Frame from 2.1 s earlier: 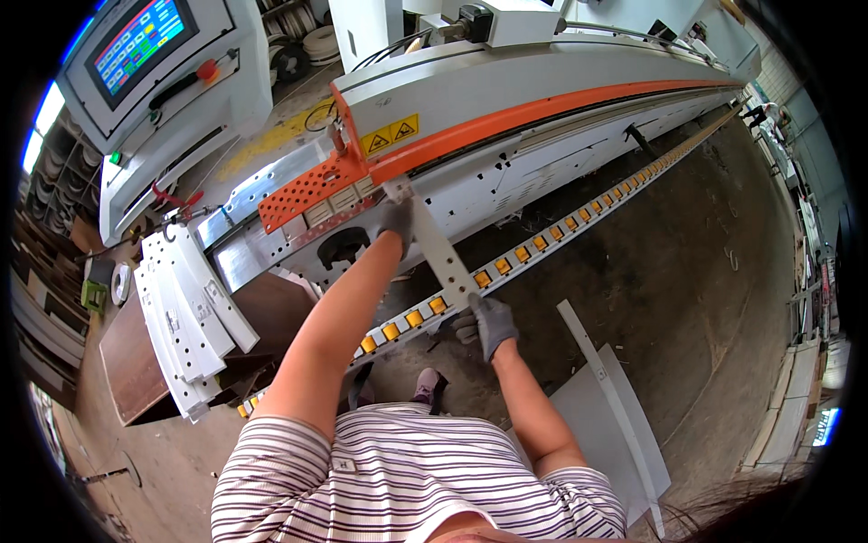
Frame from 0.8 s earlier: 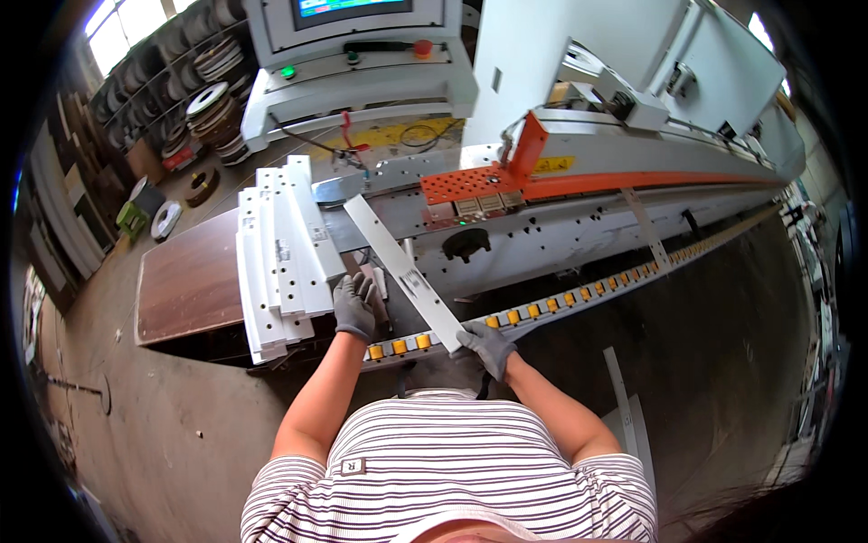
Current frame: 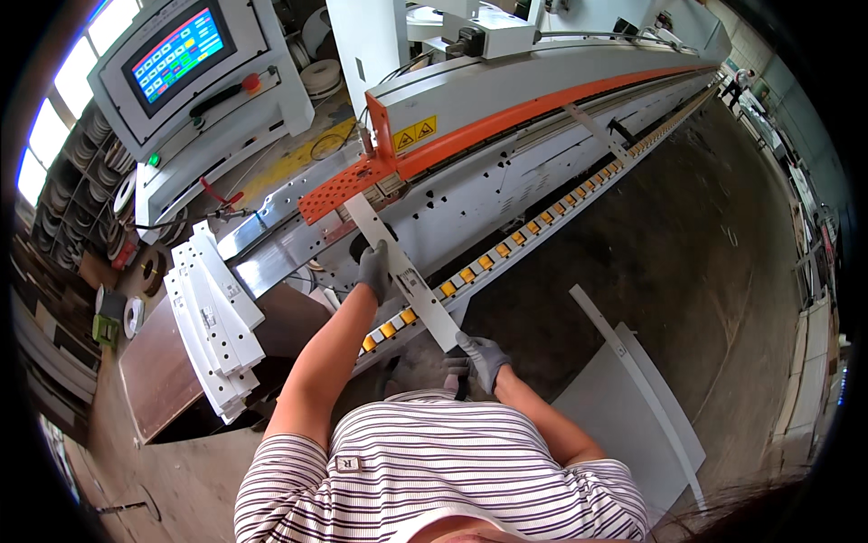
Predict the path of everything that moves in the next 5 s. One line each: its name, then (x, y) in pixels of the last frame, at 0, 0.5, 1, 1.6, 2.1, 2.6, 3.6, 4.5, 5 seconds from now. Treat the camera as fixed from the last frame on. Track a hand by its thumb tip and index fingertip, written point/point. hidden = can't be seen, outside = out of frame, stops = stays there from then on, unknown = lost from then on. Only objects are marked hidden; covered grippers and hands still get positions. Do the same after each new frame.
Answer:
narrow white drilled board: (403, 271) (421, 236) (445, 196) (622, 86) stops
short white drilled board: (228, 278) (228, 278) (228, 278) (228, 278) (226, 283) (317, 284) (379, 263) (419, 215) (475, 172)
left hand: (383, 239)/(391, 244) (377, 219)/(389, 229) (396, 216)/(392, 226) (448, 234)/(442, 229) (256, 311)/(265, 310) (380, 322)/(394, 345) (376, 254)/(384, 257) (385, 219)/(395, 231) (430, 195)/(434, 207)
right hand: (460, 333)/(453, 344) (451, 303)/(444, 322) (475, 290)/(467, 310) (536, 281)/(526, 288) (438, 296)/(432, 306) (397, 317)/(389, 325) (415, 317)/(414, 329) (433, 286)/(427, 301) (480, 253)/(474, 273)

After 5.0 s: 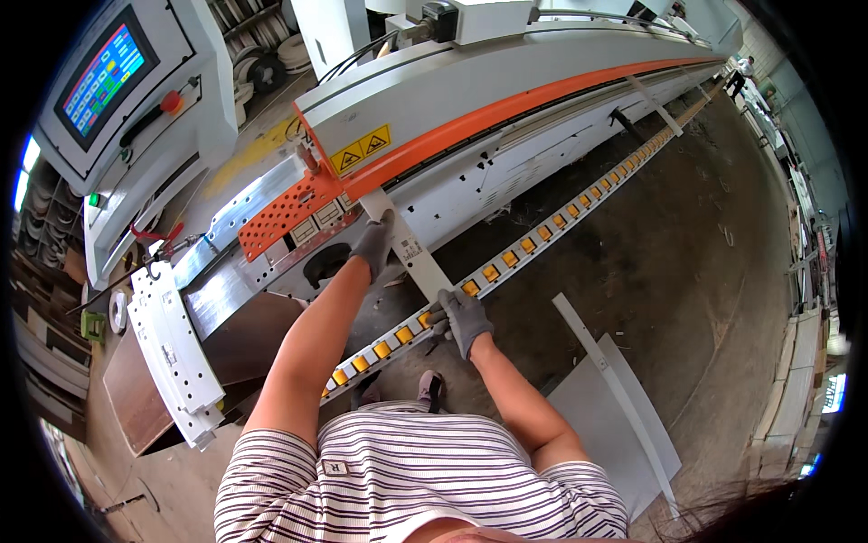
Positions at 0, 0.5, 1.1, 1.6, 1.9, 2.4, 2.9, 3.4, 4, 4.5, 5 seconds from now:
short white drilled board: (408, 248) (364, 328) (364, 328) (364, 328) (364, 328) (364, 328) (364, 328) (364, 328) (364, 328) (364, 328) hidden
long white drilled board: (183, 338) (183, 338) (173, 340) (218, 364) (291, 361) (355, 323) (365, 304) (371, 300) (357, 380) (279, 452) (250, 476)
left hand: (389, 208)/(396, 219) (369, 271)/(376, 271) (222, 382)/(231, 378) (270, 396)/(287, 399) (274, 309)/(288, 307) (329, 246)/(343, 250) (334, 244)/(343, 247) (340, 232)/(350, 237) (303, 270)/(296, 249) (299, 341)/(273, 309) (292, 339)/(269, 311)
right hand: (442, 287)/(436, 306) (484, 290)/(473, 300) (306, 367)/(310, 370) (332, 379)/(332, 384) (410, 396)/(406, 398) (433, 383)/(425, 385) (443, 373)/(435, 378) (453, 365)/(443, 374) (519, 368)/(512, 370) (515, 371)/(505, 370) (509, 382)/(500, 379)

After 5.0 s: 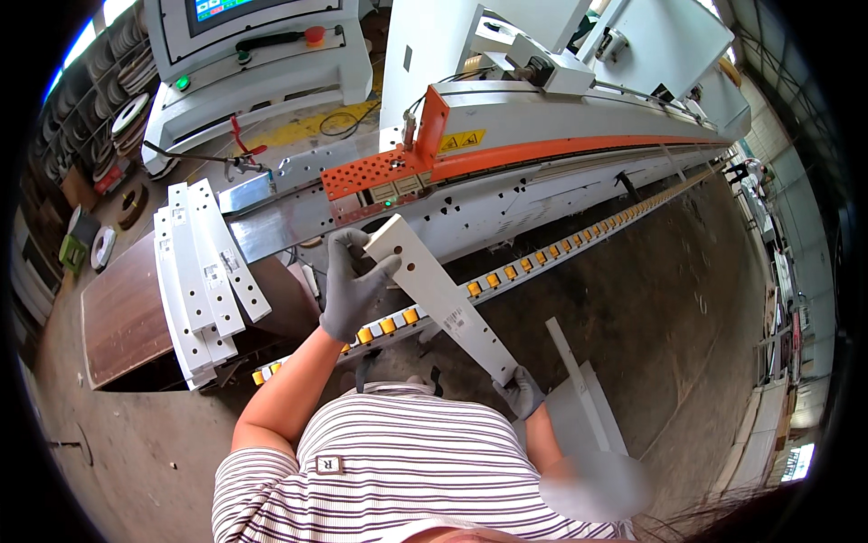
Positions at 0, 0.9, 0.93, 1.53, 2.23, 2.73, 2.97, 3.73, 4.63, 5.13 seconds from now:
long white drilled board: (443, 300) (537, 245) (542, 242) (567, 215) (674, 181) stops
narrow white drilled board: (228, 252) (228, 252) (228, 252) (228, 252) (227, 253) (322, 293) (368, 291) (444, 247) (525, 215) (547, 218)
left hand: (391, 259)/(374, 232) (388, 213)/(396, 223) (388, 213)/(396, 223) (446, 195)/(450, 205) (254, 304)/(266, 308) (371, 340)/(381, 353) (351, 279)/(359, 285) (390, 217)/(398, 223) (460, 197)/(464, 205) (256, 297)/(273, 299)
right hand: (521, 368)/(511, 367) (467, 341)/(456, 345) (467, 341)/(456, 346) (523, 316)/(510, 321) (459, 337)/(450, 344) (383, 334)/(377, 340) (421, 337)/(414, 342) (444, 315)/(434, 332) (516, 284)/(503, 297) (489, 340)/(481, 346)

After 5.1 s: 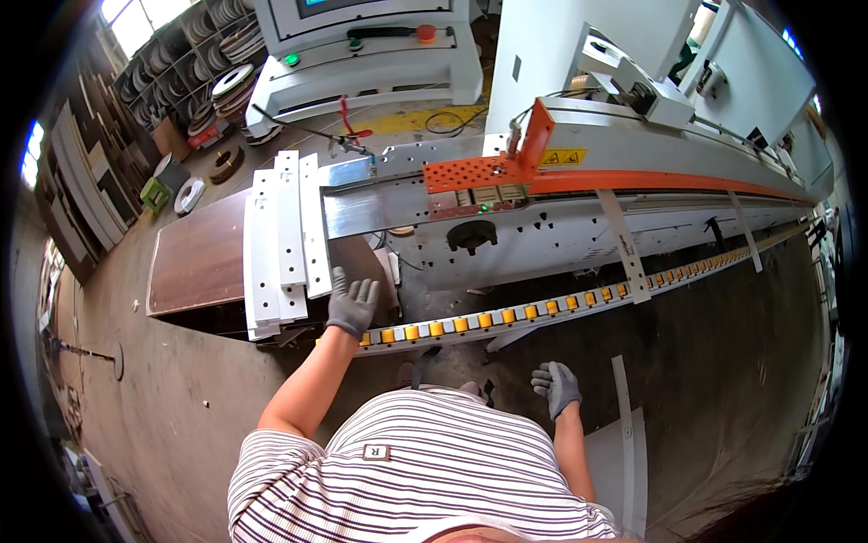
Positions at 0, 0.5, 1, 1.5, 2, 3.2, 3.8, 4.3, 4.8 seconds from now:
white drilled board: (313, 225) (359, 259) (480, 285) (527, 261) (557, 244) (751, 224) stops
white drilled board: hidden (299, 220) (299, 220) (299, 220) (299, 220) (301, 223) (390, 290) (510, 279) (545, 257)
left hand: (338, 270)/(354, 276) (406, 322)/(416, 323) (454, 275)/(456, 289) (491, 226)/(498, 236) (495, 221)/(496, 229) (309, 263)/(325, 266) (449, 353)/(458, 363) (480, 247)/(486, 256) (489, 221)/(493, 233)
right hand: (554, 361)/(544, 365) (442, 326)/(435, 329) (512, 349)/(500, 351) (525, 331)/(511, 340) (519, 329)/(504, 340) (525, 341)/(517, 344) (448, 333)/(442, 332) (519, 343)/(507, 346) (522, 325)/(510, 337)

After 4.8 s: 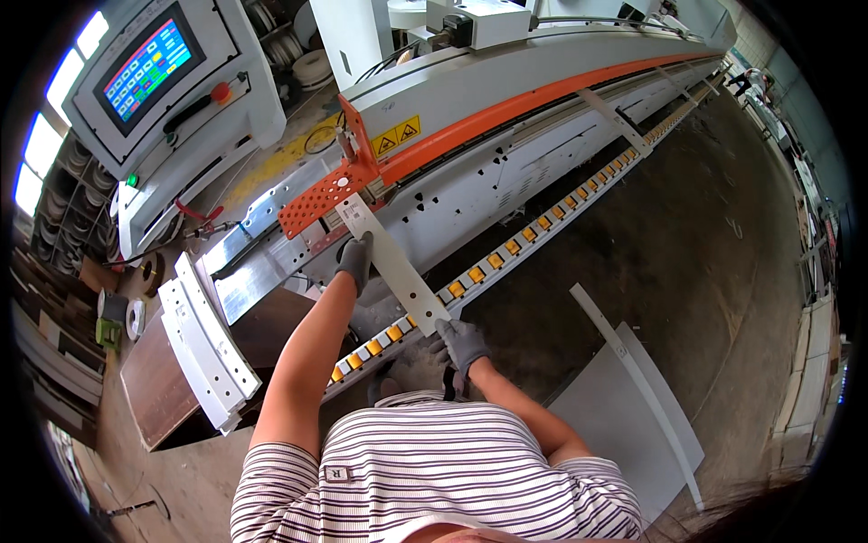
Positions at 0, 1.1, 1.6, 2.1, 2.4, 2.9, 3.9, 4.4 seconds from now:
white drilled board: (393, 265) (637, 100) stops
white drilled board: hidden (197, 350) (186, 355) (180, 362) (173, 371) (275, 362) (401, 251) (451, 225)
left hand: (368, 230)/(379, 237) (412, 298)/(405, 275) (247, 398)/(237, 379) (252, 401)/(251, 389) (254, 395)/(254, 386) (305, 344)/(300, 336) (374, 231)/(383, 237) (436, 201)/(443, 204)
right hand: (438, 319)/(435, 333) (533, 316)/(528, 317) (422, 334)/(421, 339) (404, 355)/(403, 361) (389, 363)/(390, 368) (382, 359)/(377, 356) (444, 313)/(437, 331) (504, 273)/(495, 285)

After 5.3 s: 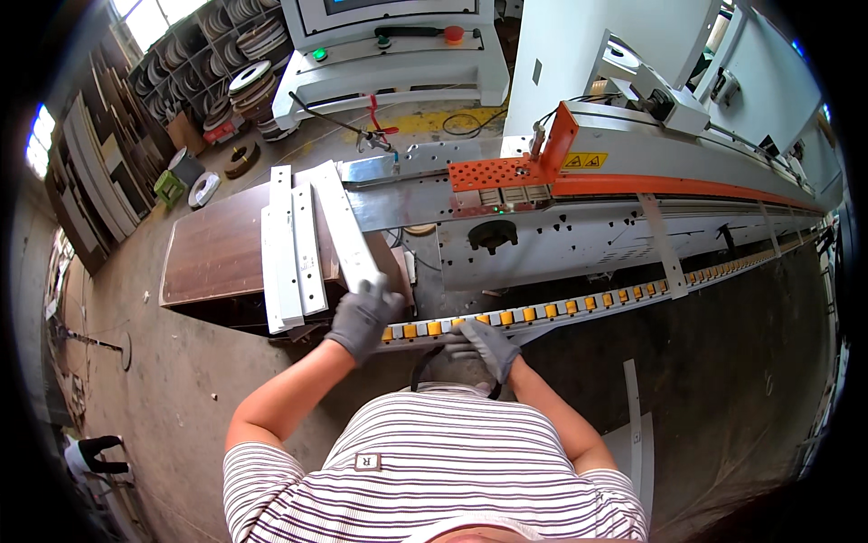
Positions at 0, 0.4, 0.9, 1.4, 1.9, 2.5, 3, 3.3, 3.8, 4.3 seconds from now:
long white drilled board: (346, 231) (442, 292) (542, 284) (568, 270) (623, 264) (660, 255) stops
white drilled board: (282, 251) (282, 251) (282, 251) (282, 251) (282, 251) (282, 251) (273, 251) (380, 263) (497, 255) (501, 257)
left hand: (382, 316)/(390, 302) (404, 279)/(396, 267) (507, 228)/(511, 238) (512, 224)/(514, 234) (564, 220)/(564, 229) (357, 287)/(348, 261) (271, 283)/(287, 281) (363, 305)/(383, 308) (482, 298)/(479, 290) (505, 249)/(509, 254)
right hand: (465, 323)/(451, 331) (511, 345)/(498, 341) (545, 358)/(529, 360) (549, 351)/(532, 355) (605, 336)/(589, 339) (571, 371)/(558, 373) (523, 340)/(513, 344) (501, 347)/(491, 353) (492, 318)/(493, 318) (516, 315)/(519, 310)

